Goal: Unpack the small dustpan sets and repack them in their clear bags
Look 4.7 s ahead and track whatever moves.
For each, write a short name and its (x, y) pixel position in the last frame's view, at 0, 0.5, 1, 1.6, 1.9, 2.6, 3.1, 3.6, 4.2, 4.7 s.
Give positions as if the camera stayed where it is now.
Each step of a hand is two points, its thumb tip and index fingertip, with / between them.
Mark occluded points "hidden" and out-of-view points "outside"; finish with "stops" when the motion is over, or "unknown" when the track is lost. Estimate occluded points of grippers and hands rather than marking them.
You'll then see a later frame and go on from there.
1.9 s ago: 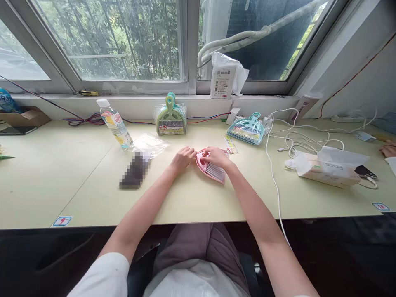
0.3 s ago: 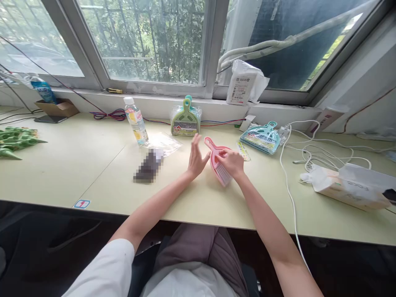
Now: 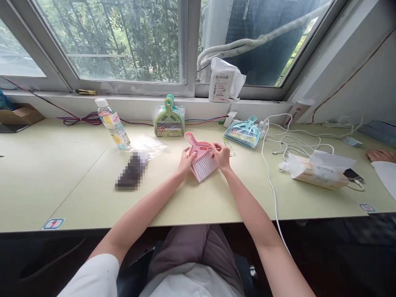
pink dustpan and brush set: (202, 158) (188, 148) (185, 146) (199, 149) (194, 148) (194, 143) (201, 144) (207, 142) (205, 144) (203, 149)
printed label card of the pink set: (228, 148) (214, 160) (217, 156) (199, 153) (199, 155) (198, 150) (205, 148) (210, 147) (208, 148) (208, 151)
clear plastic bag of the pink set: (147, 147) (147, 147) (147, 147) (147, 147) (147, 147) (147, 147) (146, 148) (177, 153) (171, 152) (165, 151)
left hand: (198, 153)/(194, 148) (185, 147)/(184, 141) (182, 145)/(180, 139) (192, 149)/(194, 145) (192, 154)/(190, 143) (193, 154)/(191, 140) (165, 151)/(169, 148) (172, 156)/(179, 156) (188, 156)/(188, 147) (176, 154)/(179, 149)
right hand: (211, 147)/(208, 146) (214, 149)/(217, 155) (216, 154)/(211, 151) (195, 154)/(196, 143) (192, 154)/(198, 146) (196, 153)/(196, 149) (203, 152)/(205, 148) (208, 150)/(210, 147) (208, 152)/(209, 148) (207, 155)/(207, 150)

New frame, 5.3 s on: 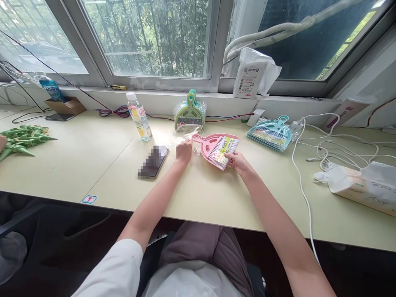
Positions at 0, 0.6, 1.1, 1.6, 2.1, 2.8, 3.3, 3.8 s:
pink dustpan and brush set: (218, 149) (211, 151) (219, 147) (219, 142) (215, 148) (213, 148) (220, 148) (221, 140)
clear plastic bag of the pink set: (187, 139) (193, 136) (191, 139) (195, 123) (197, 134) (195, 135) (209, 140) (210, 129)
left hand: (188, 146)/(192, 146) (194, 146)/(198, 137) (192, 147)/(198, 137) (191, 138)/(179, 128) (189, 137)/(186, 132) (188, 136)/(188, 133) (212, 151)/(216, 144) (198, 138)/(195, 135)

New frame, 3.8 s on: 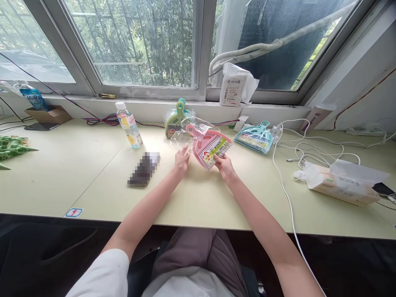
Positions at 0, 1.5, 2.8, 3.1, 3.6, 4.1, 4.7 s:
pink dustpan and brush set: (210, 146) (211, 143) (217, 140) (217, 140) (216, 141) (213, 142) (201, 146)
printed label card of the pink set: (215, 151) (215, 152) (220, 148) (221, 148) (219, 149) (216, 150) (203, 151)
clear plastic bag of the pink set: (198, 136) (207, 140) (215, 138) (215, 138) (216, 140) (213, 142) (201, 147)
left hand: (188, 144)/(185, 141) (210, 157)/(208, 150) (216, 163)/(214, 156) (205, 152)/(205, 145) (207, 154)/(207, 148) (207, 155)/(205, 149) (191, 151)/(192, 148)

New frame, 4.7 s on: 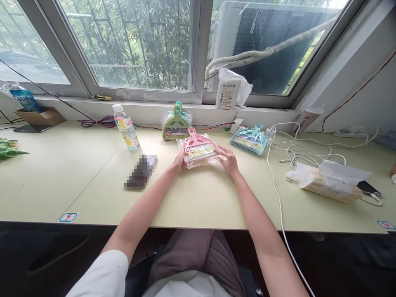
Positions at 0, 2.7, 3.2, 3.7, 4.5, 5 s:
pink dustpan and brush set: (198, 148) hidden (250, 138) stops
printed label card of the pink set: (200, 153) hidden (248, 142) stops
clear plastic bag of the pink set: (198, 149) hidden (251, 137) stops
light green dustpan: (176, 125) (176, 125) (176, 125) (176, 125) (177, 129) (193, 136)
green hand brush with grey bristles: (176, 125) (176, 125) (176, 125) (176, 125) (177, 129) (193, 137)
printed label card of the green set: (175, 134) (175, 134) (175, 134) (175, 134) (176, 138) (193, 147)
clear plastic bag of the green set: (176, 125) (176, 125) (176, 125) (176, 125) (177, 128) (193, 136)
left hand: (188, 153)/(189, 150) (194, 159)/(199, 160) (197, 161)/(201, 162) (192, 157)/(197, 156) (187, 155)/(192, 155) (178, 146)/(170, 140)

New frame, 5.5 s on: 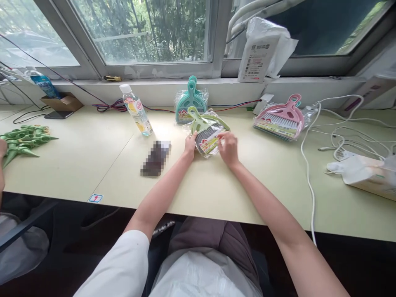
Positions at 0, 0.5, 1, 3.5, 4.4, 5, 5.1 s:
light green dustpan: (207, 132) (212, 125) (224, 133) (231, 151) (225, 145) (218, 138) (217, 137)
green hand brush with grey bristles: (207, 133) (213, 126) (225, 133) (230, 151) (224, 145) (216, 139) (214, 138)
printed label card of the green set: (212, 142) (216, 135) (230, 141) (277, 156) stops
clear plastic bag of the green set: (207, 131) (212, 125) (223, 131) (181, 135) stops
left hand: (198, 132)/(199, 132) (201, 134)/(202, 131) (206, 133)/(211, 138) (214, 141)/(219, 139) (212, 141)/(215, 143) (217, 141)/(218, 143) (216, 141)/(217, 142)
right hand: (221, 142)/(217, 136) (225, 134)/(223, 135) (228, 137)/(236, 134) (252, 134)/(250, 129) (246, 140)/(241, 133) (224, 143)/(227, 145) (224, 143)/(227, 146)

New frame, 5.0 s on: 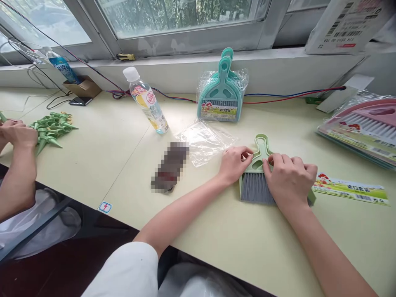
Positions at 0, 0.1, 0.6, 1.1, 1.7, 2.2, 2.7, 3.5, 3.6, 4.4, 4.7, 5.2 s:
light green dustpan: (272, 176) (271, 175) (274, 175) (275, 176) (275, 176) (273, 177) (250, 160) (252, 164) (252, 163) (250, 161) (250, 160) (278, 181)
green hand brush with grey bristles: (266, 174) (264, 173) (266, 173) (269, 174) (271, 172) (266, 171) (319, 163) (310, 173) (311, 174) (310, 173) (315, 168) (268, 175)
left hand: (254, 156)/(255, 157) (253, 155)/(254, 156) (254, 157)/(257, 155) (256, 157)/(259, 156) (256, 158)/(258, 157) (256, 156)/(260, 153) (238, 150)/(242, 145) (230, 148)/(238, 144) (230, 148)/(238, 144) (231, 146)/(234, 144) (229, 148)/(230, 147) (256, 163)/(251, 168)
right hand: (267, 161)/(269, 163) (267, 161)/(269, 164) (268, 161)/(272, 165) (266, 163)/(273, 166) (268, 162)/(274, 166) (267, 157)/(271, 160) (305, 149)/(294, 153) (307, 163)/(312, 162) (308, 164)/(312, 163) (304, 162)/(312, 163) (320, 155)/(324, 156) (269, 163)/(274, 161)

